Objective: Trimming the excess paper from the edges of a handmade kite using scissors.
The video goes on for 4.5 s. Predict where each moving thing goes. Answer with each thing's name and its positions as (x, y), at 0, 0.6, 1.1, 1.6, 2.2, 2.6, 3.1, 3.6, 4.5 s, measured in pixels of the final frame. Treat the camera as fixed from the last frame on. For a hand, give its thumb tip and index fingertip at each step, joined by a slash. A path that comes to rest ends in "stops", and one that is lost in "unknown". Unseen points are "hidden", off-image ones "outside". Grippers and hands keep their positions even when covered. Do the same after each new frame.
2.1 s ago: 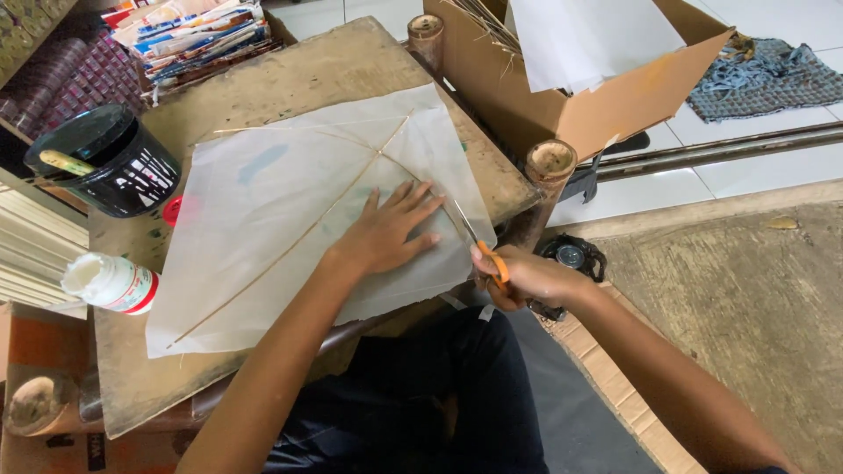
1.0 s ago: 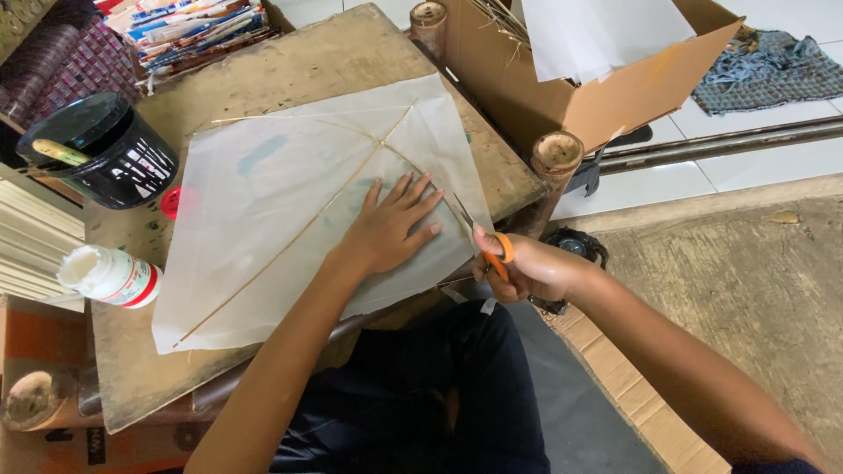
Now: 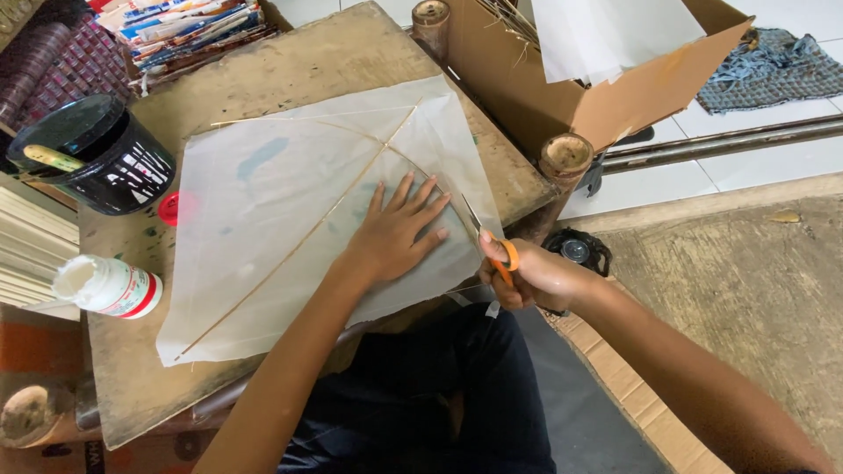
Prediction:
right hand: (478, 233)/(485, 284) (476, 241)/(489, 285) (477, 232)/(487, 282) (477, 224)/(487, 274) (481, 221)/(485, 273) (475, 229)/(484, 271) (476, 217)/(483, 265) (473, 214)/(482, 261) (471, 221)/(483, 264)

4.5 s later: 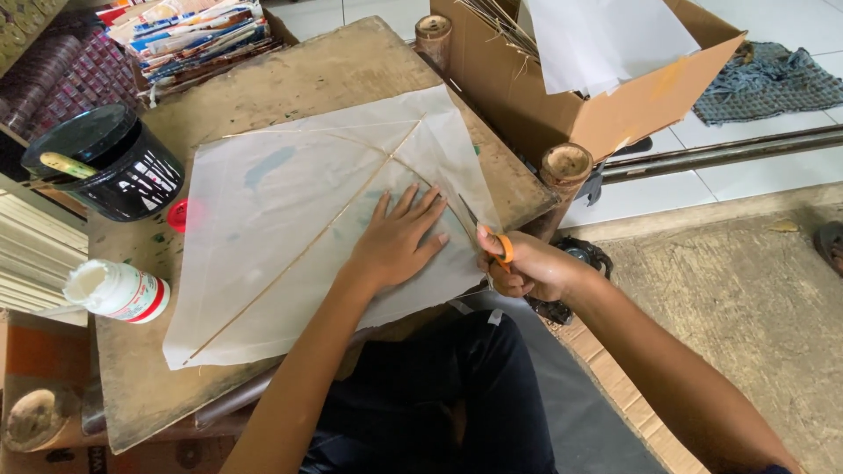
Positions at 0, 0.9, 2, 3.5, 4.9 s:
right hand: (474, 227)/(486, 270) (472, 213)/(480, 262) (475, 202)/(477, 254) (480, 206)/(482, 255) (480, 203)/(484, 251)

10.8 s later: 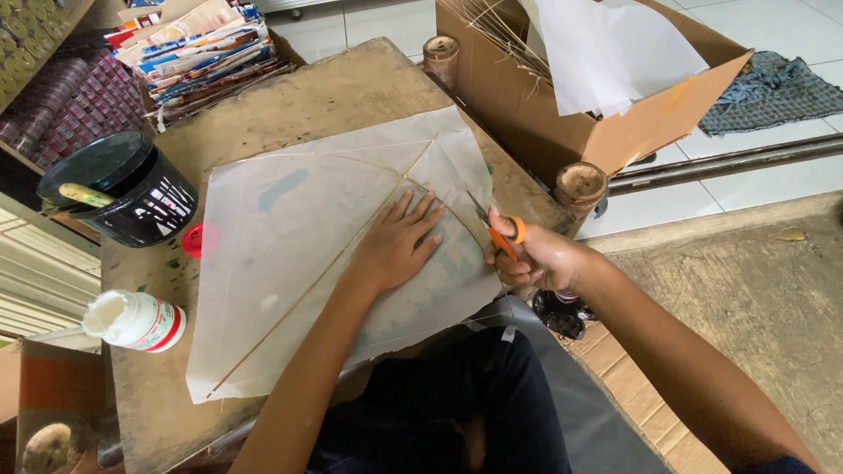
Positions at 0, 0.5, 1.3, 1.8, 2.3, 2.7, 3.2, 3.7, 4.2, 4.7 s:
orange-handled scissors: (494, 228) (491, 225) (484, 221) (485, 221) (480, 215) (479, 214) (510, 238) (520, 230) (503, 156) (493, 156)
left hand: (444, 236)/(443, 210) (443, 236)/(442, 211) (441, 237)/(443, 212) (441, 237)/(442, 211) (441, 237)/(442, 211) (439, 237)/(442, 210) (420, 223)/(428, 192) (431, 230)/(438, 213) (444, 201)/(445, 185) (440, 202)/(437, 181)
right hand: (491, 203)/(491, 259) (483, 203)/(485, 255) (472, 204)/(481, 249) (476, 196)/(481, 248) (474, 190)/(477, 244) (470, 193)/(476, 241) (510, 216)/(503, 269) (515, 219)/(503, 252) (471, 187)/(484, 179) (516, 193)/(509, 151)

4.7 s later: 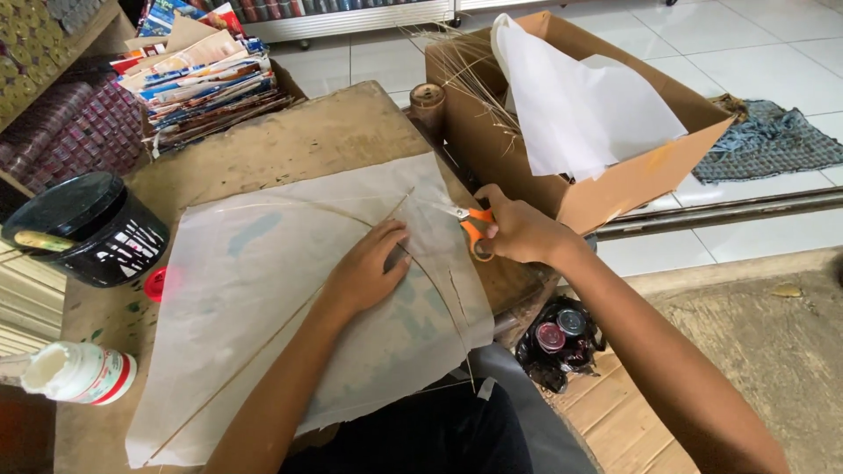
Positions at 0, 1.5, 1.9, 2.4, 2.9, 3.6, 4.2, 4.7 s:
orange-handled scissors: (464, 215) (468, 267) (494, 274) (514, 355) (485, 413) (471, 458) (464, 438) (462, 432)
white paper kite with bamboo frame: (317, 292) (316, 291) (335, 291) (333, 325) (321, 351) (324, 355) stops
left hand: (408, 259)/(407, 236) (417, 263)/(409, 231) (443, 284)/(447, 249) (444, 338)/(455, 289) (441, 370)/(449, 324) (447, 402)/(447, 340) (441, 388)/(448, 341) (442, 389)/(446, 339)
right hand: (485, 254)/(482, 209) (458, 288)/(454, 296) (498, 303)/(472, 291) (525, 407)/(489, 358) (497, 468)/(463, 410) outside/(437, 472) outside/(437, 464) (458, 473)/(431, 453)

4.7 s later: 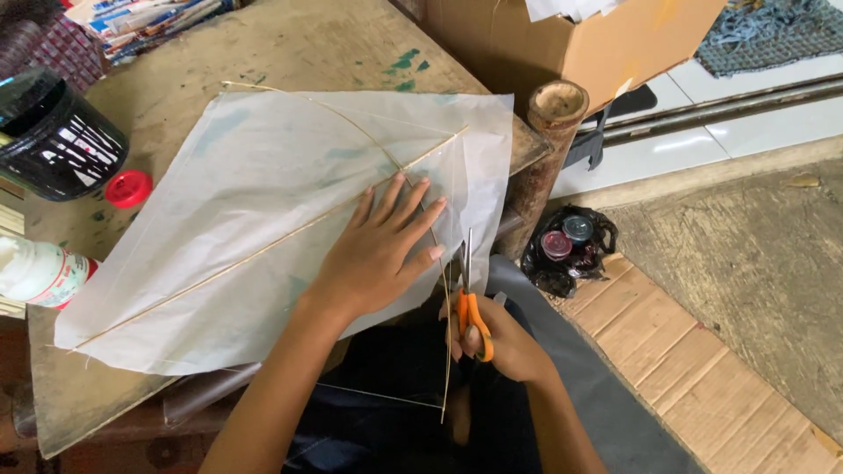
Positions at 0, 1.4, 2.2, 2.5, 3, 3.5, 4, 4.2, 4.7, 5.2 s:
orange-handled scissors: (468, 295) (458, 278) (465, 277) (465, 277) (465, 274) (460, 277) (462, 271) (461, 272) (461, 266) (462, 262)
right hand: (465, 328)/(437, 325) (454, 305)/(431, 313) (459, 296)/(436, 321) (460, 297)/(443, 322) (459, 297)/(438, 319) (452, 298)/(436, 320) (454, 291)/(434, 313) (453, 291)/(435, 320) (454, 284)/(437, 314) (457, 283)/(437, 315)

